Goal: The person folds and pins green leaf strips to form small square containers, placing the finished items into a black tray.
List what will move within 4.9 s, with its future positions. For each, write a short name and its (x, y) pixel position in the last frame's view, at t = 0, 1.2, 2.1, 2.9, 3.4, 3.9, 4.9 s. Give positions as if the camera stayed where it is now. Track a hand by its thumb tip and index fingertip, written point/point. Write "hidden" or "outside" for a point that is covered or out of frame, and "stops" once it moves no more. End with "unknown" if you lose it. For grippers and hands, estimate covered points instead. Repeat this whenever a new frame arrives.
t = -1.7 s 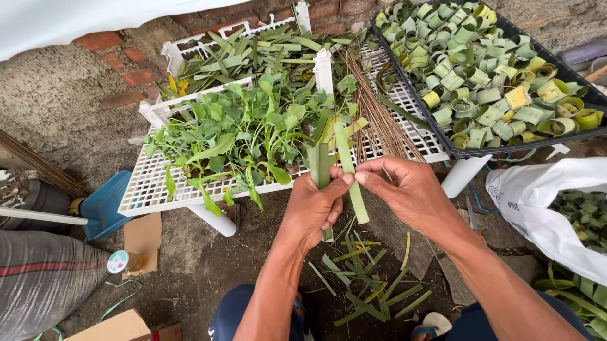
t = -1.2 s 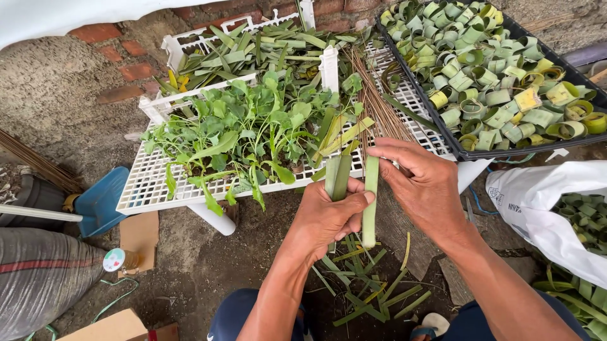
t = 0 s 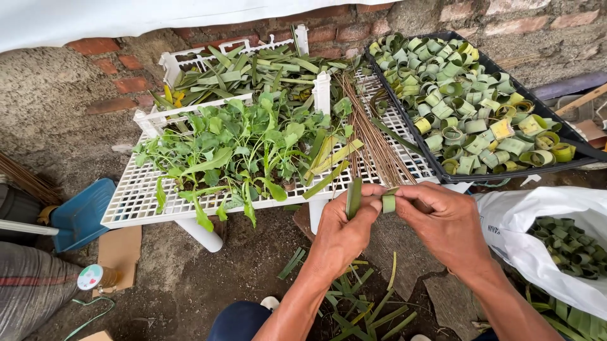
light green leaf strip: (389, 202) (377, 202) (359, 170) (367, 158) (376, 168) (383, 183) (373, 197)
dark green leaf strip: (356, 196) (338, 186) (331, 172) (350, 172) (381, 188) (382, 199) (337, 184)
pale green leaf strip: (349, 199) (326, 185) (321, 173) (343, 175) hidden hidden (328, 179)
thin brown pinning stick: hidden (417, 262) hidden hidden (483, 268) (495, 284) hidden
left hand: (372, 210)/(384, 196) (375, 206)/(373, 197) (359, 177)/(358, 172) (368, 167)/(372, 169) (366, 185)/(380, 181) (366, 206)/(387, 192) (370, 208)/(373, 201)
right hand: (394, 203)/(390, 191) (389, 194)/(373, 196) (374, 186)/(367, 170) (382, 182)/(377, 160) (393, 194)/(383, 199) (396, 204)/(385, 200) (389, 198)/(374, 193)

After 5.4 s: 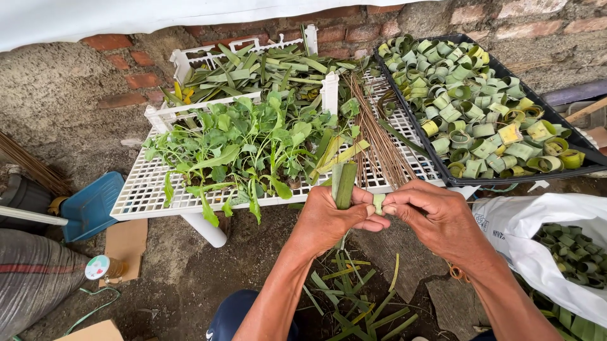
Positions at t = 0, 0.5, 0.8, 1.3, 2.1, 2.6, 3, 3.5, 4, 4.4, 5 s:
light green leaf strip: (378, 203) (391, 187) (393, 183) (384, 184) (400, 194) (413, 199) (533, 161) hidden hidden hidden hidden
dark green leaf strip: (347, 186) (378, 186) (372, 181) (348, 180) (385, 204) (379, 192) (329, 174) (330, 188) (354, 198) (337, 223) (329, 307)
pale green leaf strip: (337, 183) (370, 183) (364, 183) (340, 178) (359, 188) (372, 195) (351, 199) (322, 205) (328, 218) (316, 219) (307, 317)
thin brown pinning stick: hidden hidden hidden (432, 247) (453, 279) (469, 301) hidden hidden hidden hidden hidden
left hand: (375, 213)/(380, 205) (385, 200)/(391, 211) (387, 190)/(392, 188) (384, 193)/(381, 189) (393, 210)/(390, 203) (405, 209)/(405, 209) (353, 191)/(355, 167) (333, 192)/(341, 165) (359, 209)/(363, 215) (337, 233)/(344, 233) (331, 315)/(329, 326)
right hand: (392, 202)/(380, 199) (402, 201)/(397, 189) (401, 198)/(400, 188) (435, 174)/(426, 173) (406, 204)/(402, 200) (417, 211)/(417, 202) (530, 164)/(529, 164) (536, 108)/(552, 101) (442, 191)/(440, 171) (406, 264)/(405, 237) (400, 234)/(407, 216)

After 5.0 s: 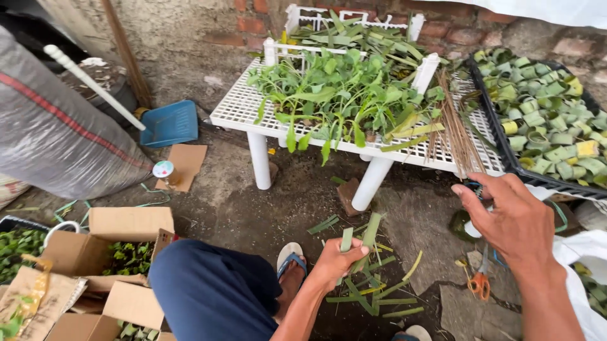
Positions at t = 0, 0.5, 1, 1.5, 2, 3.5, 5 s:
dark green leaf strip: (367, 241) (408, 195) (395, 221) (410, 236) (394, 236) (387, 223) (388, 233)
pale green leaf strip: (346, 242) (377, 199) (364, 229) (373, 237) (355, 232) stops
left hand: (367, 247)/(363, 255) (409, 205)/(410, 209) (393, 233)/(389, 234) (404, 246)/(403, 247) (388, 235)/(394, 231) (384, 227)/(381, 211) (391, 237)/(388, 235)
right hand: (459, 188)/(470, 175) (453, 207)/(464, 194) (435, 223)/(443, 210) (420, 227)/(431, 196) (398, 239)/(394, 225) (401, 240)/(395, 226) (396, 234)/(390, 226)

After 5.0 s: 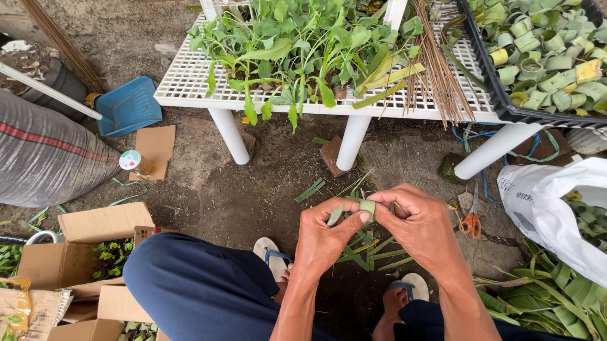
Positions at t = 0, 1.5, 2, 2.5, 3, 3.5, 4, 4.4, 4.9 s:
dark green leaf strip: (367, 209) (364, 208) (356, 202) (354, 196) (347, 195) (349, 195) (367, 192) (380, 198) (384, 203)
pale green leaf strip: (335, 216) (328, 214) (319, 207) (317, 202) (311, 204) (313, 206) (339, 214) (362, 226) (364, 226)
left hand: (371, 214)/(367, 211) (369, 215)/(364, 205) (358, 204)/(355, 196) (350, 199)/(355, 193) (344, 199)/(349, 195) (347, 200)/(349, 190) (364, 204)/(365, 194) (370, 213)/(378, 203) (373, 220)/(382, 205)
right hand: (377, 208)/(369, 202) (374, 210)/(365, 214) (390, 206)/(372, 188) (539, 299)/(546, 316) unknown

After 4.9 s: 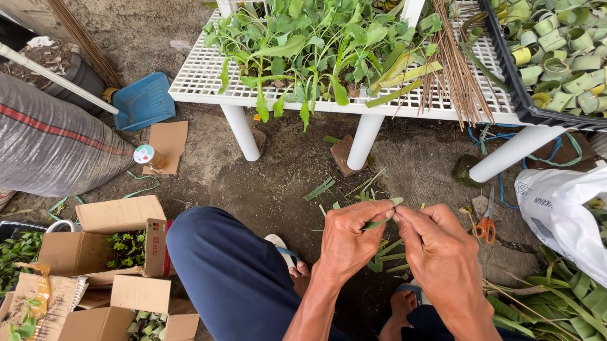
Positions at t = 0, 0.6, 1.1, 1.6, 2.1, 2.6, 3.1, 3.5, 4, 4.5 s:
dark green leaf strip: (396, 202) (390, 200) (397, 211) (420, 215) (422, 218) (427, 218) (423, 206) (418, 203) (417, 200) (421, 196)
pale green leaf strip: (374, 224) (361, 213) (353, 219) (379, 219) (380, 221) (385, 221) (387, 208) (388, 205) (391, 203) (408, 210)
thin brown pinning stick: (505, 296) (505, 291) (538, 262) (553, 228) (546, 220) (539, 223) (531, 226) (525, 228) (522, 233) (520, 241)
left hand: (383, 218)/(393, 204) (386, 208)/(390, 204) (394, 218)/(392, 215) (418, 218)/(421, 223) (421, 222)/(422, 227) (424, 221)/(429, 223) (424, 218)/(426, 218) (418, 211)/(414, 216) (414, 207)/(407, 216) (409, 209)/(416, 205)
right hand: (403, 221)/(400, 209) (396, 219)/(397, 208) (416, 232)/(404, 219) (440, 228)/(427, 221) (444, 231)/(429, 221) (445, 230)/(435, 221) (439, 221)/(431, 215) (433, 216)/(428, 213) (430, 211)/(425, 207) (428, 210)/(425, 204)

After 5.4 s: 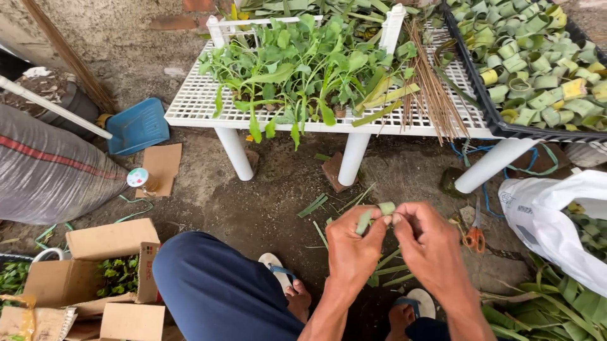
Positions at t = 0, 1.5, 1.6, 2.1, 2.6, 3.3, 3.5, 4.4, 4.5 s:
pale green leaf strip: (363, 224) (356, 230) (361, 237) (392, 234) (383, 220) (386, 224) stops
left hand: (388, 216)/(389, 213) (361, 207)/(366, 214) (368, 212)/(372, 221) (397, 238)/(400, 238) (371, 220)/(380, 208) (376, 229)/(383, 203) (379, 232)/(391, 212) (389, 229)/(383, 233) (388, 229)/(383, 235)
right hand: (397, 223)/(397, 222) (411, 189)/(406, 171) (393, 208)/(384, 190) (409, 205)/(398, 193) (402, 226)/(390, 209) (394, 227)/(387, 213) (398, 225)/(392, 221) stops

